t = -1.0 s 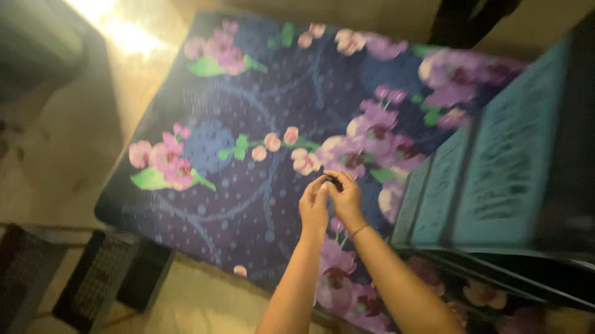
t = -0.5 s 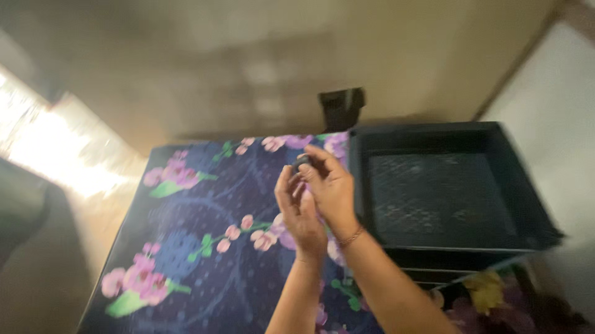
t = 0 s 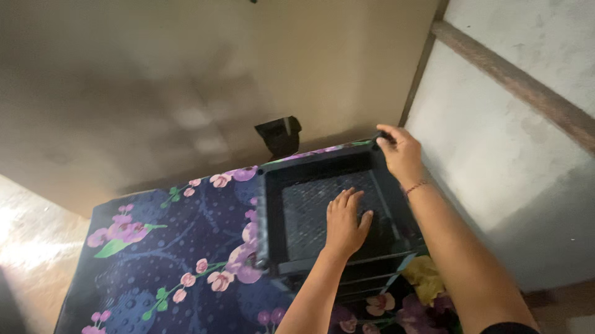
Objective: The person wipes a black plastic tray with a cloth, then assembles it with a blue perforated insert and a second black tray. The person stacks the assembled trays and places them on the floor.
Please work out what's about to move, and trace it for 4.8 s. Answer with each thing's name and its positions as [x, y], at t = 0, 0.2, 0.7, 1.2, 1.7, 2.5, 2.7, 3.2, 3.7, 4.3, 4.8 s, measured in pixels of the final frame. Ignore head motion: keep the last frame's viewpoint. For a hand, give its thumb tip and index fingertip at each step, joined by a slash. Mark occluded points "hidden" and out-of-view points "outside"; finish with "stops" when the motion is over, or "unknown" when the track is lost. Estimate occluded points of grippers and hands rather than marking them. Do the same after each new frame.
black and blue stacked plastic tray unit: [335, 221] [335, 221] [335, 221] [335, 221] [322, 237] [327, 241] [327, 245] [303, 263] outside outside outside
small black plastic corner cap: [383, 138] [381, 147] hidden hidden hidden hidden hidden [336, 165] [201, 198] outside outside
left hand: [369, 213]/[360, 192] [377, 230]/[367, 204] [375, 234]/[366, 205] [375, 237]/[366, 209] [297, 210]/[282, 180] [250, 254]/[264, 256] [249, 257]/[261, 259] [222, 292]/[229, 276] outside outside unknown
right hand: [378, 140]/[379, 128] [379, 149]/[377, 139] [376, 160]/[368, 152] [360, 184]/[372, 156] [368, 215]/[381, 184] [384, 217]/[375, 223] [387, 219]/[378, 225] [365, 217]/[358, 225] [260, 238]/[257, 247] outside outside

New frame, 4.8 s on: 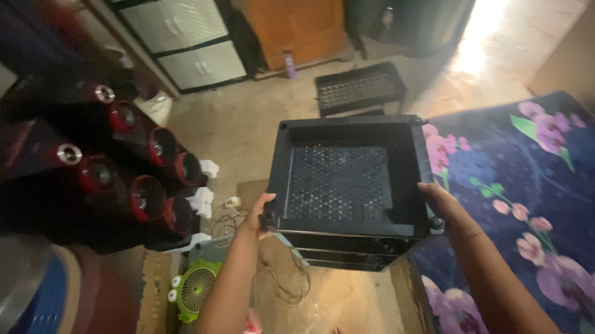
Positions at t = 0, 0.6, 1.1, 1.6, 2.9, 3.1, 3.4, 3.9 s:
black and blue stacked plastic tray unit: [348, 190] [294, 164] [301, 151] [307, 143] [314, 146] stops
left hand: [273, 196]/[286, 199] [230, 181]/[238, 182] [245, 172]/[253, 174] [258, 159]/[265, 160] [270, 161]/[276, 164] [269, 161]/[275, 164] [274, 157]/[274, 159] [276, 158]/[270, 155]
right hand: [422, 185]/[411, 185] [343, 146]/[341, 132] [348, 137]/[349, 123] [349, 135]/[350, 123] [350, 143]/[352, 130] [349, 140]/[351, 129] [350, 148]/[357, 135] [343, 140]/[354, 127]

